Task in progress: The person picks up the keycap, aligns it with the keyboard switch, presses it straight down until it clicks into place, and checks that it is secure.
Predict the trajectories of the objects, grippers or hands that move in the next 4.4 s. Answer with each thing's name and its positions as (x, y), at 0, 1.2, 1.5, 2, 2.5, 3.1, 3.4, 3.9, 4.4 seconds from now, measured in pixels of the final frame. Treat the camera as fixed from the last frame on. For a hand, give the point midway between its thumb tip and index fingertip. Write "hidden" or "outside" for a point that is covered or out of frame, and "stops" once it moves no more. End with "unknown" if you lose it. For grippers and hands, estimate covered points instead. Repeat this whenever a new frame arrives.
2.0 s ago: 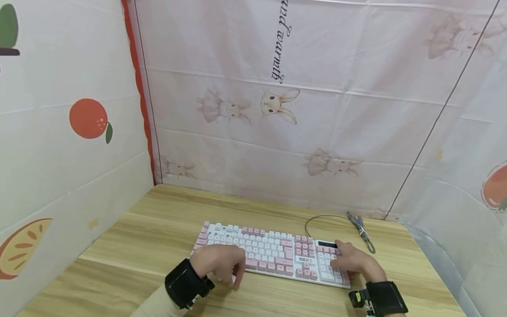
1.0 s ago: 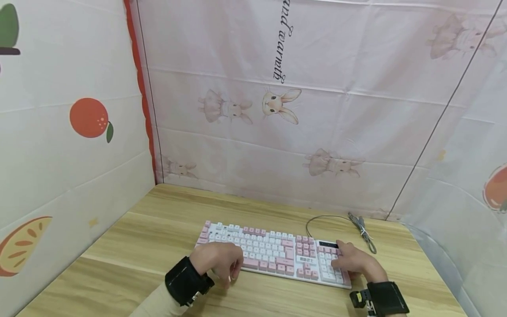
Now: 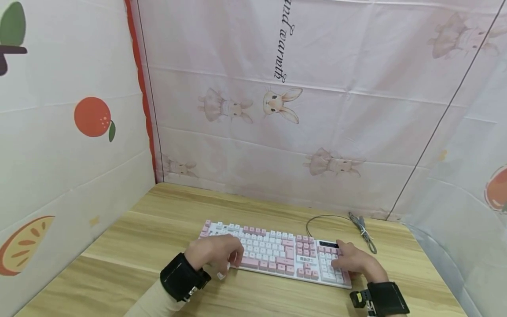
white keycap: (229, 265) (230, 258) (225, 252) (224, 249) (221, 243) (218, 240) (219, 236) (223, 233) (223, 230)
left hand: (225, 270) (223, 261) (222, 257) (221, 255) (218, 249) (219, 245) (220, 241) (224, 237) (223, 233)

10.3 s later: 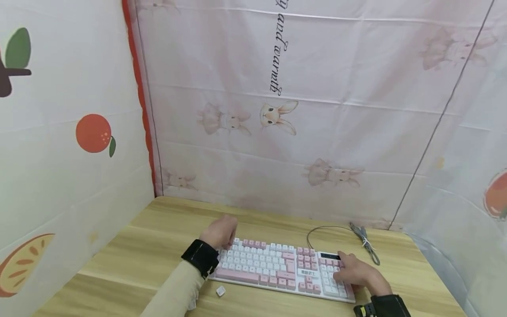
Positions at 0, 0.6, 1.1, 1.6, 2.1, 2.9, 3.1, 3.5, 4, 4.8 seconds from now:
white keycap: (220, 291) (220, 291) (220, 291) (220, 291) (220, 291) (221, 292) (221, 292) (223, 291) (222, 291) (224, 281)
left hand: (224, 244) (224, 244) (223, 251) (228, 266) (227, 277) (222, 288) (221, 290) (218, 290) (217, 292) (217, 286)

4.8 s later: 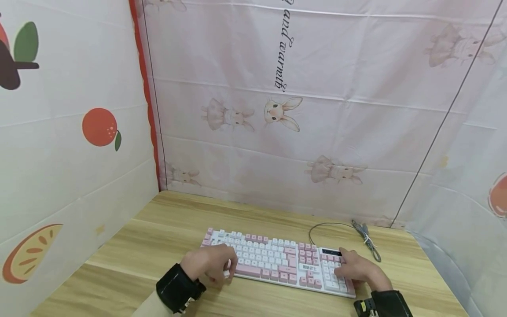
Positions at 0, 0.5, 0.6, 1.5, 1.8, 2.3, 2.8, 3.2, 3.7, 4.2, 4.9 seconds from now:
white keycap: (227, 274) (228, 270) (227, 270) (229, 259) (230, 259) (229, 258) (228, 256) (226, 253) (225, 247) (222, 243) (220, 235)
left hand: (220, 278) (221, 276) (220, 276) (227, 264) (227, 263) (227, 263) (227, 260) (225, 256) (222, 248) (221, 245) (218, 236)

